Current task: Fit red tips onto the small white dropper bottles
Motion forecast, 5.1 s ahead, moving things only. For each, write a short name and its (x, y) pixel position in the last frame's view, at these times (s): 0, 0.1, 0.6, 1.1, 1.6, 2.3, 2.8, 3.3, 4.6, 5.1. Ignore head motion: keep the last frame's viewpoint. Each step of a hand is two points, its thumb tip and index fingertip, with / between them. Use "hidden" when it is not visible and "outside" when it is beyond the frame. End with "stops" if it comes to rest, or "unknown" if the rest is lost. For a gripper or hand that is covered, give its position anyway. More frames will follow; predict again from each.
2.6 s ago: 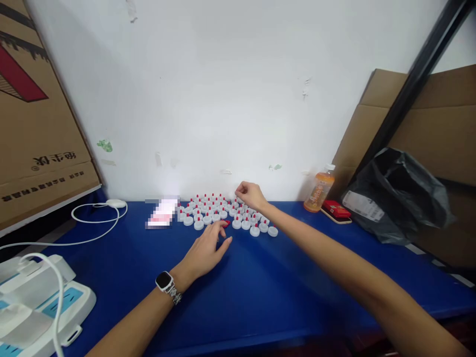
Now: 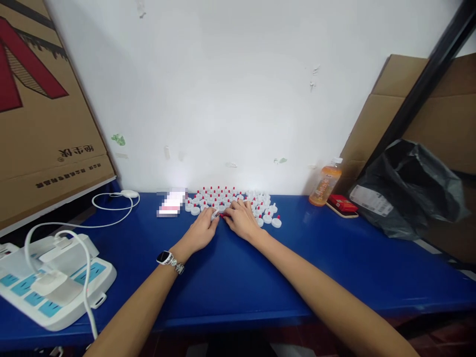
white dropper cap: (215, 215) (215, 216) (222, 219) (224, 218) (232, 203) (244, 186) hidden hidden hidden hidden
white dropper cap: hidden hidden hidden hidden hidden hidden (248, 195) (225, 217) (227, 222) (229, 221)
small red tip: (224, 213) (223, 214) (228, 211) (227, 209) (235, 196) hidden hidden hidden hidden hidden
left hand: (219, 217)/(219, 217) (219, 217)/(219, 216) (227, 220)/(227, 220) (229, 221)/(231, 215) (231, 221)/(226, 203) (231, 221)/(232, 221) (233, 222)/(234, 223) (231, 221)/(229, 210) (233, 224)/(231, 226) (233, 223)/(234, 220)
right hand: (225, 217)/(226, 216) (226, 217)/(227, 217) (230, 207)/(227, 212) (228, 208)/(228, 217) (237, 195)/(237, 196) (247, 181)/(246, 184) (248, 193)/(249, 194) (230, 207)/(229, 211) (229, 212)/(229, 211) (230, 212)/(228, 214)

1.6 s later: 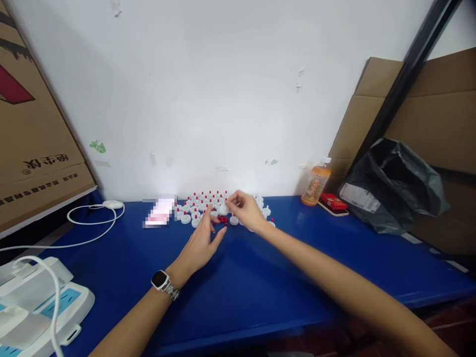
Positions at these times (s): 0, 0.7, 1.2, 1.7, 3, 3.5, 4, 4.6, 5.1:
white dropper cap: (223, 209) (237, 190) hidden hidden hidden hidden hidden hidden hidden
white dropper cap: hidden hidden (241, 199) (216, 225) (219, 229) (221, 229) (240, 196) (234, 198) hidden
small red tip: hidden hidden hidden hidden (220, 220) (220, 219) (244, 190) hidden hidden
left hand: (223, 229)/(217, 209) (224, 229)/(224, 229) (226, 229)/(226, 230) (223, 229)/(221, 217) (225, 232)/(223, 234) (225, 231)/(227, 227) (229, 234)/(228, 221) (228, 235)/(228, 231) (228, 233)/(228, 231)
right hand: (229, 200)/(229, 202) (239, 185)/(238, 187) (240, 197)/(241, 198) (221, 214)/(221, 218) (220, 220)/(221, 219) (221, 219)/(220, 222) (244, 193)/(242, 194) (236, 196)/(233, 196) (246, 189)/(245, 190)

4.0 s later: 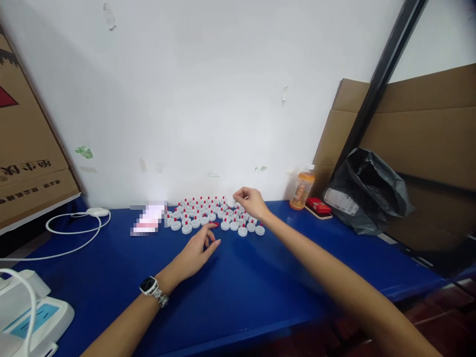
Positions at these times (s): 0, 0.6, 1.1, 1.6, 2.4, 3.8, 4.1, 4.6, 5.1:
white dropper cap: hidden hidden (237, 201) (229, 201) (201, 233) (212, 238) (213, 238) (233, 203) hidden
left hand: (220, 240)/(219, 228) (219, 241)/(219, 237) (219, 240)/(219, 237) (215, 231)/(212, 227) (207, 232)/(205, 239) (217, 241)/(212, 219) (219, 244)/(212, 216) (219, 241)/(219, 229) (220, 242)/(221, 234)
right hand: (235, 199)/(233, 200) (227, 202)/(225, 202) (237, 195)/(236, 196) (233, 196)/(232, 198) (213, 222)/(216, 224) (213, 227)/(214, 234) (218, 226)/(223, 228) (235, 200)/(232, 199) (234, 193)/(232, 194)

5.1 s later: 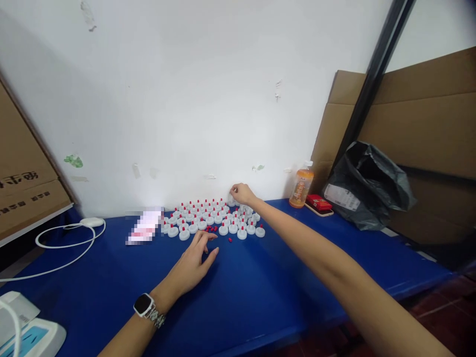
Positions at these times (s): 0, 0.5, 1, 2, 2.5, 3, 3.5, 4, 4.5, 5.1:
white dropper cap: (231, 200) (228, 200) (214, 246) (213, 245) (211, 244) (235, 202) (232, 201) hidden hidden hidden
white dropper cap: hidden hidden hidden hidden hidden hidden hidden (234, 200) (202, 238) (204, 240)
small red tip: (230, 240) (230, 240) (226, 237) (212, 235) (211, 235) hidden hidden hidden hidden hidden
left hand: (217, 247)/(219, 239) (212, 241)/(212, 232) (220, 249)/(219, 251) (219, 249)/(221, 243) (217, 248)/(215, 228) (227, 250)/(226, 229) (225, 245)/(226, 240) (216, 236)/(216, 233) (209, 241)/(209, 238) (209, 242)/(208, 244)
right hand: (231, 195)/(230, 196) (231, 197)/(230, 199) (224, 236)/(225, 238) (215, 234)/(215, 237) (212, 235)/(217, 241) (237, 197)/(237, 198) (233, 195)/(234, 197) (236, 196)/(236, 198) (211, 223)/(212, 226) (214, 225)/(215, 227)

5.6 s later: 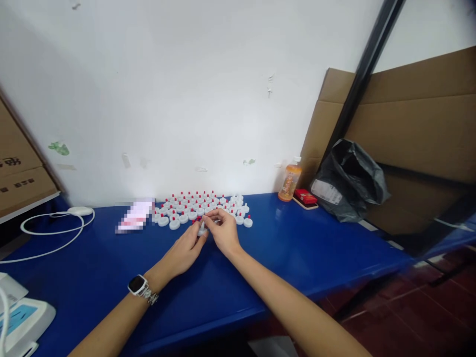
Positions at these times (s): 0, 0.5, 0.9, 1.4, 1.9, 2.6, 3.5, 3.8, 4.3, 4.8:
white dropper cap: (202, 230) (207, 226) (216, 217) (219, 192) hidden hidden hidden hidden hidden hidden
white dropper cap: hidden hidden hidden hidden hidden (234, 202) (186, 230) (185, 232) (186, 231) (193, 232)
small red tip: (204, 219) (209, 217) (218, 210) hidden hidden hidden hidden hidden hidden hidden
left hand: (207, 233)/(208, 229) (214, 229)/(214, 226) (221, 224)/(221, 220) (221, 235)/(220, 232) (221, 233)/(220, 231) (220, 230)/(220, 231) (190, 231)/(187, 237) (189, 232)/(186, 239) (190, 231)/(188, 238) (197, 234)/(197, 239)
right hand: (204, 217)/(205, 217) (211, 217)/(212, 220) (218, 212)/(220, 210) (224, 189)/(220, 188) (229, 193)/(229, 194) (233, 198)/(234, 198) (202, 221)/(202, 219) (199, 222)/(201, 220) (199, 222)/(202, 221) (224, 215)/(225, 220)

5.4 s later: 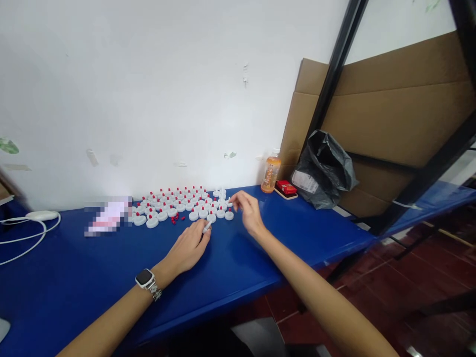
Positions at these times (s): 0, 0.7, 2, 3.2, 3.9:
white dropper cap: (207, 228) (207, 230) (200, 230) (193, 227) (195, 229)
small red tip: hidden (247, 249) (222, 228) (195, 220) (197, 221)
left hand: (211, 229)/(210, 234) (211, 231)/(210, 235) (205, 231)/(205, 237) (195, 229)/(198, 231) (199, 234)/(195, 212)
right hand: (237, 195)/(230, 206) (224, 176)/(221, 190) (224, 231)/(222, 227) (192, 219)/(196, 221) (195, 219)/(205, 226)

